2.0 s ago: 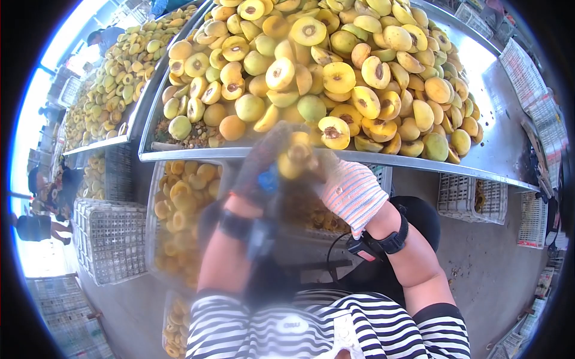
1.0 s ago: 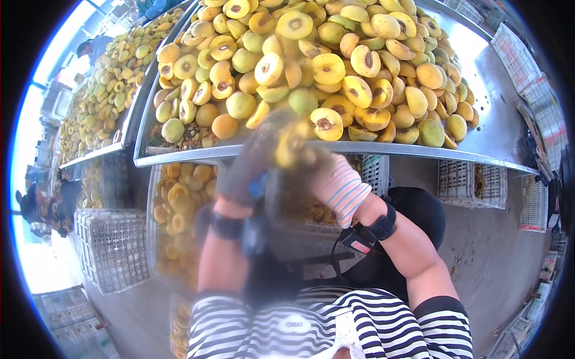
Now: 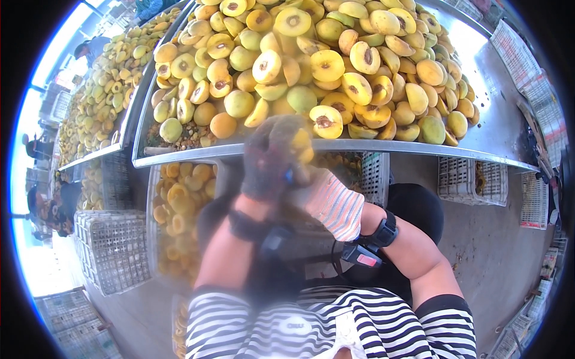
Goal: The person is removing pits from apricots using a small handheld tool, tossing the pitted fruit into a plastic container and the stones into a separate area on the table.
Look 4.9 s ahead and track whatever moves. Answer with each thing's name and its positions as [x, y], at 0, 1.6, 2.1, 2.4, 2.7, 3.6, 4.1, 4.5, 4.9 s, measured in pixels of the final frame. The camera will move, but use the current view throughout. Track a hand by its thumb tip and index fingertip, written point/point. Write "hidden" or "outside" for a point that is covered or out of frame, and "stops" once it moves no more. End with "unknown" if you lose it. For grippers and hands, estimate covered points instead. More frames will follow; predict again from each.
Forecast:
metal pitting tool: [301, 174] [350, 180] [332, 176] [294, 157] [296, 161] [305, 177] [310, 178] [318, 188] [337, 135]
orange apricot half: [223, 125] [206, 115] [224, 125] [275, 143] [279, 145] [301, 150] [258, 151] hidden hidden
yellow apricot half: [257, 113] [257, 113] [257, 113] [257, 113] [257, 113] [257, 113] [257, 113] [257, 113] [273, 121]
left hand: [295, 139]/[297, 119] [250, 114]/[247, 97] [219, 126]/[225, 107] [240, 119]/[270, 113] [260, 126]/[273, 115] [287, 132]/[296, 122] [230, 140]/[251, 124] [184, 163]/[183, 147] [275, 141]/[275, 114]
right hand: [286, 202]/[278, 189] [360, 190]/[366, 181] [336, 185]/[339, 175] [290, 179]/[300, 163] [289, 180]/[296, 165] [288, 204]/[288, 195] [317, 211]/[324, 207] [315, 208]/[320, 192] [327, 162]/[326, 164]

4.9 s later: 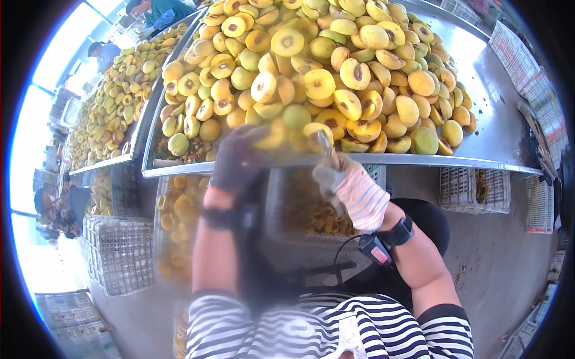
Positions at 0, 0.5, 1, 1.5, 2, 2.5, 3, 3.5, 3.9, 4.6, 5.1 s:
metal pitting tool: [327, 149] [302, 155] [297, 183] [293, 185] [321, 190] [325, 198] [333, 135] [294, 161] [289, 172] [292, 183] [291, 190]
yellow apricot half: [270, 136] [273, 151] [278, 163] [290, 162] [288, 165] hidden hidden hidden hidden hidden hidden
yellow-green apricot half: [245, 125] [245, 125] [245, 125] [245, 125] [245, 125] [245, 125] [281, 166] [259, 149] [273, 157] [272, 166] [289, 166]
left hand: [272, 155]/[272, 130] [245, 141]/[269, 123] [262, 143]/[285, 134] [281, 161]/[282, 139] [277, 150]/[290, 136] [237, 156]/[219, 130] [286, 181]/[297, 151] [249, 148]/[252, 120] [255, 151]/[268, 137] [265, 158]/[269, 144] [282, 151]/[287, 141]
right hand: [317, 174]/[317, 176] [295, 181]/[296, 160] [292, 204]/[281, 182] [278, 211]/[280, 210] [319, 220]/[320, 220] [331, 214]/[332, 199] [325, 159]/[331, 157] [291, 183]/[294, 151] [283, 191]/[281, 175] [289, 211]/[278, 202] [279, 216]/[273, 210]

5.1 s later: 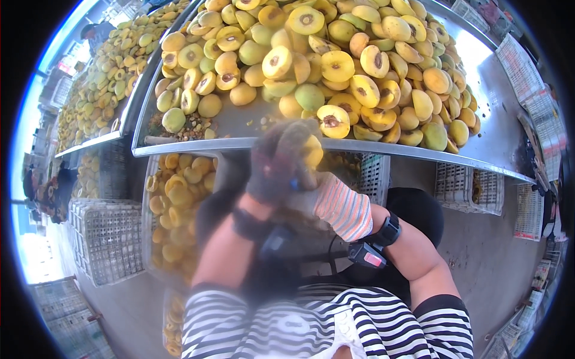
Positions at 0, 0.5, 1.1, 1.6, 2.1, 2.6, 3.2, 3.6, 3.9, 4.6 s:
metal pitting tool: [305, 177] [334, 184] [375, 162] [357, 145] [330, 121] [325, 133] [322, 159] [319, 160] [310, 168] [312, 167]
yellow apricot half with red center: [332, 122] [332, 122] [338, 124] [359, 129] [321, 126] [288, 132] [304, 144] [305, 147] [298, 154] [301, 145]
left hand: [301, 134]/[305, 123] [289, 118]/[318, 120] [324, 137]/[323, 102] [337, 129]/[333, 113] [315, 142]/[305, 108] [283, 123]/[282, 106] [297, 143]/[298, 120] [302, 142]/[300, 114] [310, 145]/[312, 122] [291, 136]/[292, 118]
right hand: [291, 206]/[283, 199] [328, 220]/[328, 218] [371, 182]/[355, 167] [359, 145]/[349, 133] [324, 136]/[308, 147] [315, 159]/[320, 137] [328, 173]/[333, 159] [332, 174]/[335, 168] [326, 192]/[315, 168] [295, 195]/[291, 182]

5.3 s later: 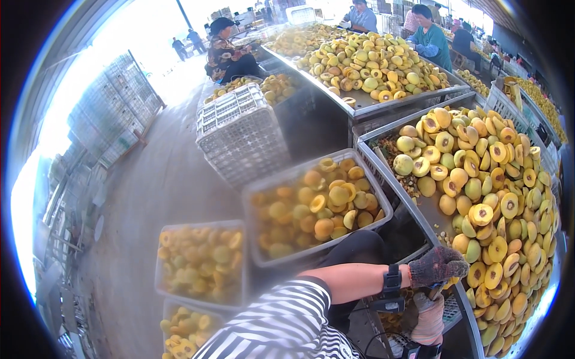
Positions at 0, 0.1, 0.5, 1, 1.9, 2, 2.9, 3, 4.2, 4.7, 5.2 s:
metal pitting tool: [435, 292] [435, 292] [436, 306] [439, 305] [430, 317] [427, 313] hidden hidden hidden hidden hidden
yellow apricot half with red center: [452, 280] [452, 283] [454, 300] hidden hidden hidden hidden hidden hidden hidden hidden
yellow-green apricot half: [472, 272] [472, 272] [472, 272] [472, 272] [472, 272] [472, 272] [477, 312] [443, 282] [456, 310] [472, 336] [473, 351]
left hand: [464, 276]/[462, 277] [464, 273]/[462, 276] [468, 299]/[465, 298] [476, 301]/[473, 295] [394, 212]/[394, 199] [408, 216]/[410, 199] [474, 313]/[487, 296] [440, 286]/[454, 273] [459, 290]/[477, 287] [486, 313]/[490, 323] [471, 357]/[483, 347]
right hand: [413, 297]/[422, 287] [414, 295]/[424, 285] [417, 312]/[421, 299] [422, 300]/[427, 300] [419, 327]/[420, 325] [422, 323]/[428, 320] [472, 309]/[476, 300] [448, 295]/[457, 287] [442, 317]/[454, 306] [446, 348]/[449, 346] [455, 358]/[457, 356]

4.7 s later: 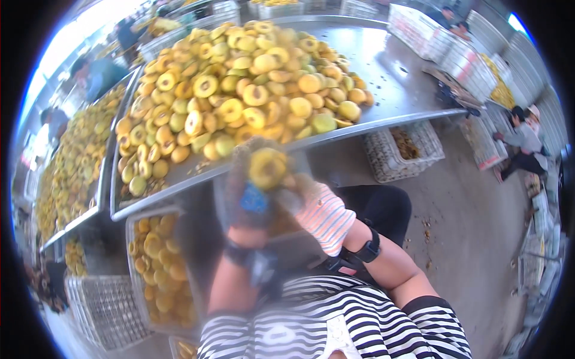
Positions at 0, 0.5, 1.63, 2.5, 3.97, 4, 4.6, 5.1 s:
metal pitting tool: hidden hidden hidden hidden [241, 197] [244, 199] [235, 184] [224, 180]
yellow-green apricot half: [268, 168] [304, 156] [286, 179] [273, 180] [181, 207] [180, 207] hidden hidden
left hand: [239, 153]/[265, 143] [309, 160]/[308, 143] [290, 169]/[294, 154] [282, 186]/[279, 168] [168, 199]/[179, 188] [165, 200]/[175, 189] [141, 176]/[130, 172] [155, 169]/[157, 165]
right hand: [275, 197]/[285, 188] [309, 178]/[312, 173] [279, 224]/[277, 214] [264, 197]/[254, 205] [253, 223]/[259, 218] [257, 219]/[262, 213] [243, 201]/[244, 192] [228, 197]/[234, 189]

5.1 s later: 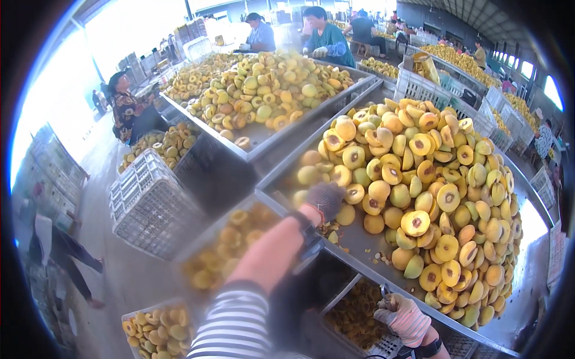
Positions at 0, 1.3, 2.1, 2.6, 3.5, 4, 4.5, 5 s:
metal pitting tool: [386, 296] [384, 281] [377, 282] [383, 309] hidden hidden [377, 324] [387, 330]
pale yellow apricot half: hidden [380, 267] [374, 273] [393, 289] [399, 301] [395, 309] [395, 320] [395, 318]
left hand: [334, 200]/[337, 196] [375, 280]/[378, 255] [372, 268]/[381, 252] [395, 298]/[409, 279] [404, 293]/[408, 285] [399, 307]/[405, 299] [401, 315]/[408, 308] [400, 308]/[403, 299]
right hand: [376, 316]/[383, 308] [378, 292]/[386, 283] [378, 290]/[382, 288] [373, 318]/[366, 312] [368, 331]/[364, 330] [402, 323]/[400, 335] [360, 341]/[353, 331] [372, 343]/[371, 343]

